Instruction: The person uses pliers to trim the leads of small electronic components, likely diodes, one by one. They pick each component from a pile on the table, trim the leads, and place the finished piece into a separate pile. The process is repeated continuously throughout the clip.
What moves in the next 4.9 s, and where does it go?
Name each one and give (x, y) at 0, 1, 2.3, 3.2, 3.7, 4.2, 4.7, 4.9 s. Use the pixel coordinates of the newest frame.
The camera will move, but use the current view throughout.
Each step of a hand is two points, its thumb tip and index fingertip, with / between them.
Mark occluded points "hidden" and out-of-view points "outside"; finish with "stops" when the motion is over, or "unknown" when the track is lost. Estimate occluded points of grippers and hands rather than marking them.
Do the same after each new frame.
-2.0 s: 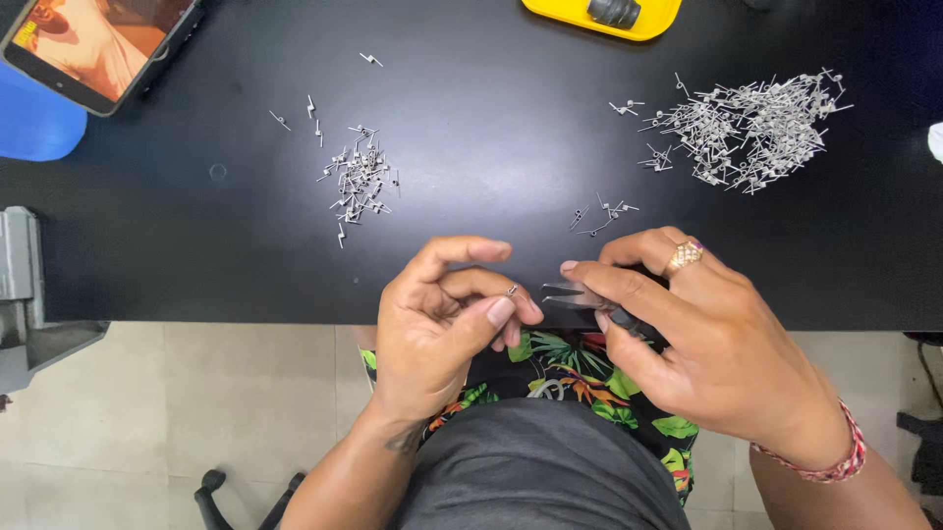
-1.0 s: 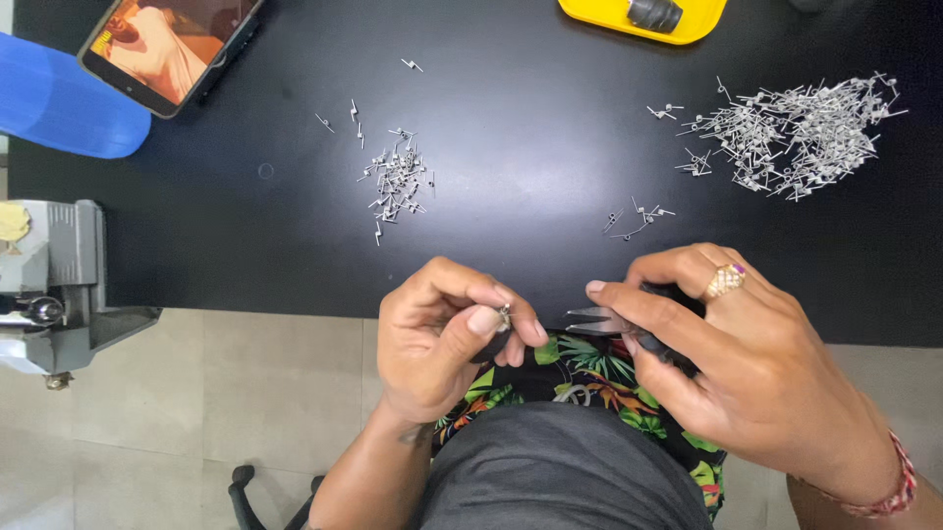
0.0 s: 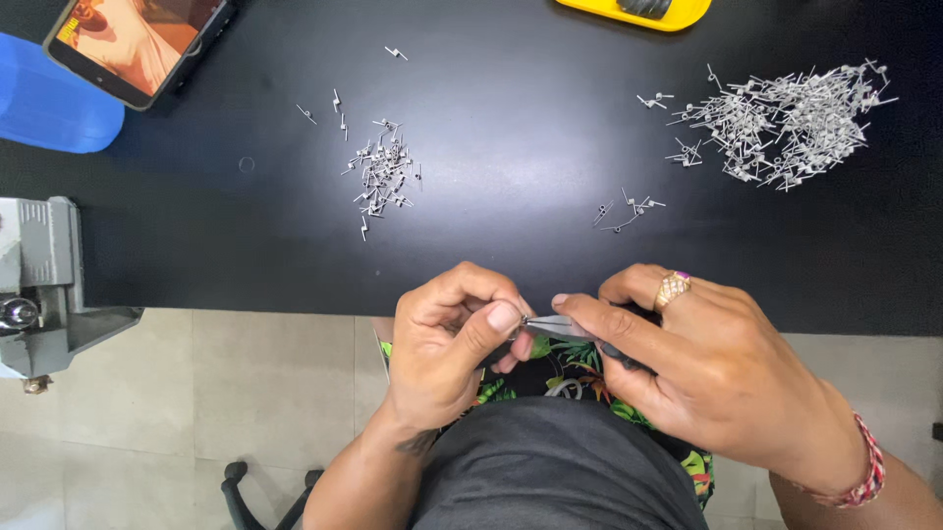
black-handled needle-nose pliers: (584, 328) (614, 314) (665, 221) (693, 270) (635, 291) (607, 280) (606, 285) (607, 288)
black hand-held chuck: (497, 350) (496, 336) hidden (552, 314) (509, 314) (513, 317) (496, 294) (501, 309)
small wire spring with leads: (650, 203) (650, 203) hidden (611, 293) (541, 256) (548, 262) stops
left hand: (511, 307)/(518, 317) (501, 310)/(506, 302) (383, 219)/(386, 208) (594, 306)/(596, 270) (528, 268)/(536, 262) (533, 268)/(540, 262) (544, 275)/(544, 249) (539, 280)/(534, 263)
right hand: (603, 332)/(567, 308) (636, 317)/(598, 286) (689, 215)/(660, 211) (627, 300)/(656, 287) (624, 307)/(613, 277) (615, 288)/(588, 254) (619, 302)/(591, 264) (624, 307)/(589, 269)

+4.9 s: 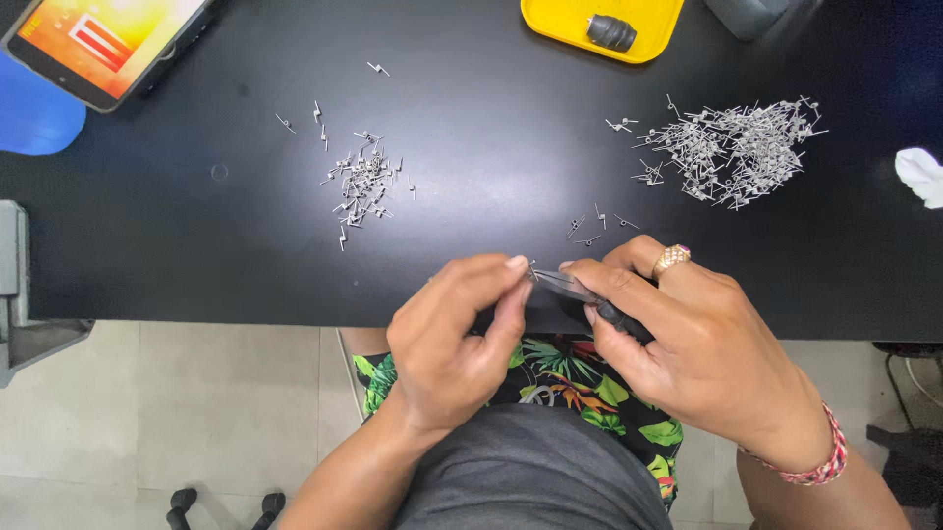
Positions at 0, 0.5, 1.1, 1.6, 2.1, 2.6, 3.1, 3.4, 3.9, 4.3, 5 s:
black-handled needle-nose pliers: (585, 293) (581, 308) (579, 321) (648, 267) (565, 330) (552, 357) (680, 237) (628, 234) (667, 182) (662, 204) (697, 216)
black hand-held chuck: (486, 314) (483, 323) (488, 326) (455, 322) (423, 338) (413, 362) (300, 276) (327, 271) (102, 309) (266, 331) (450, 288)
small wire spring with leads: (530, 269) (526, 295) (520, 315) (471, 281) (483, 336) (474, 374) (334, 245) (304, 269) (244, 314) (290, 308) hidden
small wire spring with leads: (625, 222) (625, 222) (625, 222) (625, 222) (625, 222) (625, 222) (625, 222) hidden hidden hidden (613, 241)
left hand: (522, 285)/(517, 269) (535, 318)/(515, 295) (509, 320)/(514, 311) (462, 293)/(463, 287) (479, 332)/(476, 326) (465, 361)/(469, 357) (306, 233)/(285, 209) (365, 244)/(356, 223) (144, 272)/(149, 261) (295, 308)/(296, 305) (494, 272)/(499, 257)
right hand: (600, 311)/(568, 275) (589, 322)/(560, 293) (588, 319)/(560, 302) (648, 281)/(645, 266) (577, 335)/(544, 301) (572, 354)/(539, 321) (676, 249)/(676, 228) (647, 237)/(628, 226) (653, 195)/(655, 182) (654, 217)/(652, 199) (632, 236)/(662, 218)

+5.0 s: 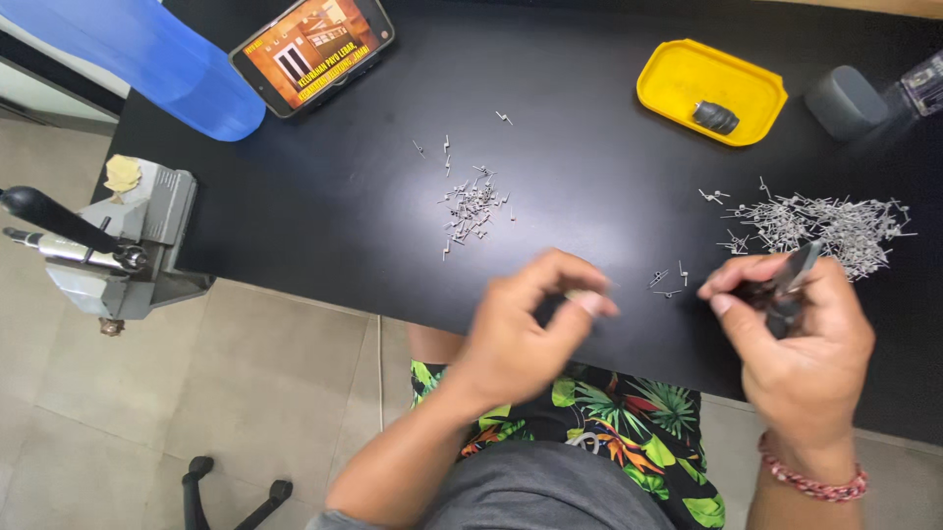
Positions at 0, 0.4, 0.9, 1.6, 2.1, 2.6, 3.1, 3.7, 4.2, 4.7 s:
black-handled needle-nose pliers: (790, 286) (736, 299) (731, 300) (678, 321) (672, 324) (672, 336) (675, 343) (671, 341) (679, 393) (661, 406)
black hand-held chuck: (551, 306) (600, 331) (605, 338) (588, 333) (583, 317) (587, 336) (592, 356) (570, 332) (556, 355) (484, 306)
small wire spring with leads: (701, 296) (663, 320) (663, 331) (619, 287) (622, 296) (622, 305) (622, 318) (617, 329) (594, 377) (605, 401)
left hand: (594, 299)/(600, 288) (647, 328)/(654, 319) (654, 334)/(649, 319) (612, 294)/(619, 292) (622, 298)/(617, 293) (621, 319)/(614, 307) (614, 329)/(611, 323) (608, 329)/(607, 323) (595, 372)/(595, 353) (605, 388)/(610, 390)
right hand: (721, 294)/(755, 282) (671, 329)/(699, 308) (678, 330)/(705, 317) (685, 332)/(659, 298) (680, 335)/(648, 303) (678, 351)/(648, 313) (672, 353)/(653, 321) (674, 350)/(661, 313) (683, 390)/(666, 356) (679, 399)/(655, 367)

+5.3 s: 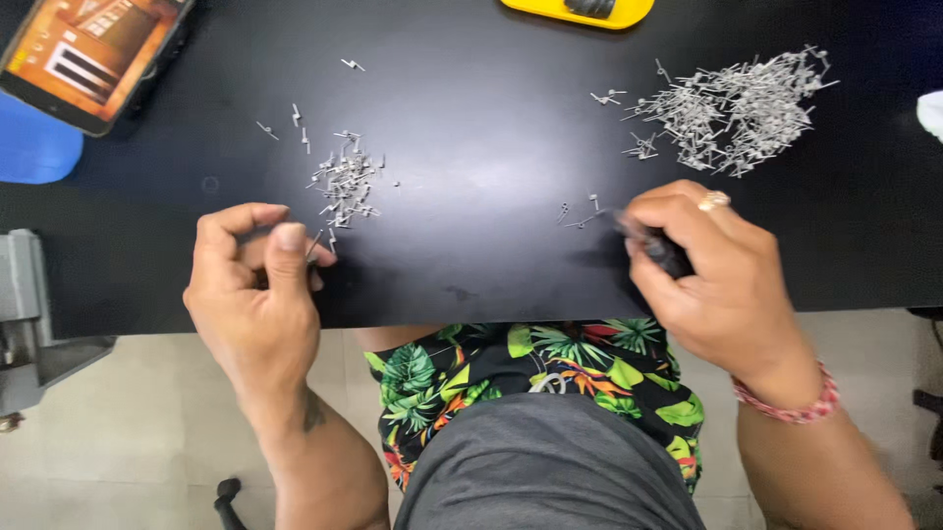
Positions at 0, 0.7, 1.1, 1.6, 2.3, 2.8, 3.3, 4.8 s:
black-handled needle-nose pliers: (645, 238) (634, 234) (595, 263) (558, 268) (552, 290) (555, 299) (620, 246) (608, 262)
black hand-held chuck: (273, 277) (492, 305) (468, 304) (469, 312) (456, 308) (467, 341) (438, 317) (459, 296)
small wire spring with leads: (581, 225) (553, 271) (506, 252) (501, 253) (495, 274) (497, 286) (457, 257) hidden
small wire spring with leads: (594, 197) (594, 197) (594, 197) (594, 197) (594, 197) (594, 197) (594, 197) (516, 248)
left hand: (287, 217)/(279, 219) (533, 289)/(530, 264) (492, 264)/(499, 257) (481, 262)/(489, 259) (478, 267)/(486, 276) (491, 308)/(472, 310) (445, 270)/(453, 260) (491, 265)/(497, 256)
right hand: (639, 239)/(632, 230) (569, 269)/(596, 253) (576, 278)/(571, 253) (568, 276)/(535, 245) (573, 305)/(528, 277) (569, 302)/(533, 281) (620, 264)/(608, 241) (579, 276)/(573, 247)

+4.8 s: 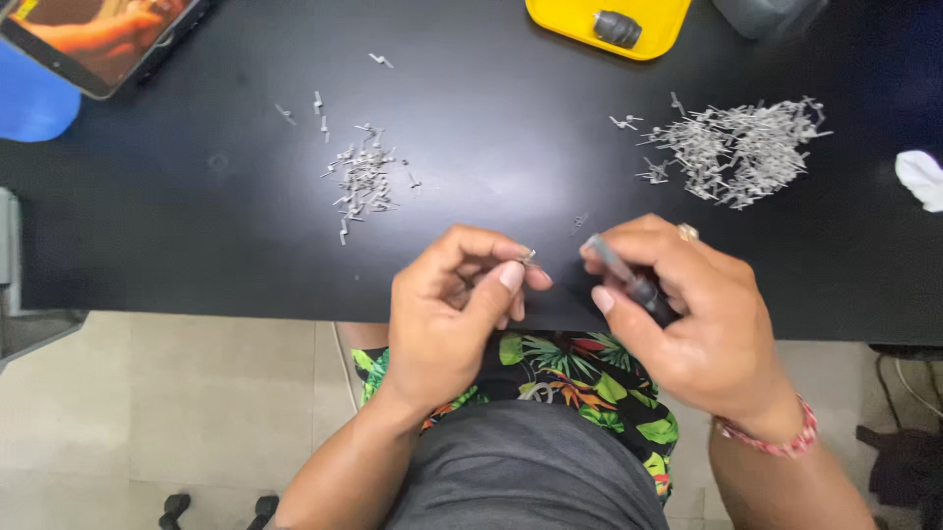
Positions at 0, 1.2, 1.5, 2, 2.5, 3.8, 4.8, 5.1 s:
black-handled needle-nose pliers: (628, 277) (571, 280) (564, 301) (575, 298) (592, 294) (557, 372) (608, 230) (656, 243)
black hand-held chuck: (479, 297) (468, 290) (477, 319) (492, 336) (490, 318) hidden (448, 297) (512, 300)
small wire spring with leads: (528, 256) (515, 259) (511, 280) (518, 282) (513, 280) (496, 384) hidden hidden
small wire spring with leads: (578, 224) (578, 224) (578, 224) (578, 224) (578, 224) (578, 224) (579, 252) (580, 261)
left hand: (513, 270)/(520, 261) (521, 278)/(497, 252) (500, 268)/(504, 287) (519, 302)/(500, 299) (510, 285)/(510, 252) (493, 371)/(497, 372) (491, 279)/(502, 257) (553, 288)/(558, 260)
right hand: (598, 287)/(595, 259) (587, 300)/(562, 260) (582, 318)/(546, 288) (591, 309)/(556, 280) (604, 308)/(574, 271) (576, 356)/(548, 333) (609, 236)/(597, 229) (590, 257)/(623, 248)

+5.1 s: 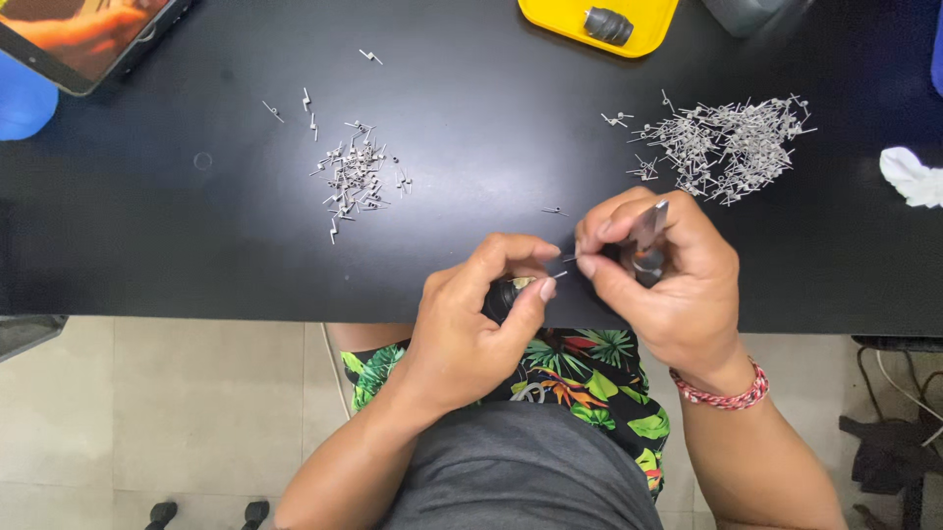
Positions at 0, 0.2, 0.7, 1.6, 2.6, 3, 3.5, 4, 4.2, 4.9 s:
black-handled needle-nose pliers: (647, 240) (637, 251) (607, 284) (577, 272) (570, 292) (572, 295) (575, 296) (581, 344) (615, 283) (596, 224)
black hand-held chuck: (504, 299) (509, 294) (512, 296) (487, 307) (486, 317) (488, 315) (465, 307) (424, 357) (383, 341) (443, 291)
small wire spring with leads: (572, 259) (569, 263) (565, 271) (522, 247) (519, 274) (520, 278) (524, 291) (489, 366) (440, 336) hidden
small wire spring with leads: (554, 211) (554, 211) (554, 211) (554, 211) (554, 211) (554, 211) (554, 211) (554, 211) (554, 211) (541, 238)
left hand: (545, 287)/(550, 258) (550, 281)/(554, 253) (551, 280)/(560, 266) (510, 257)/(519, 252) (514, 292)/(498, 293) (509, 281)/(514, 275) (511, 295)/(511, 289) (480, 357)/(478, 343) (438, 339)/(417, 320) (478, 283)/(490, 252)
right hand: (582, 254)/(615, 245) (578, 263)/(608, 258) (584, 269)/(579, 271) (591, 279)/(560, 249) (580, 301)/(547, 275) (589, 304)/(558, 275) (585, 304)/(557, 268) (584, 341)/(563, 311) (614, 287)/(599, 271) (560, 239)/(569, 223)

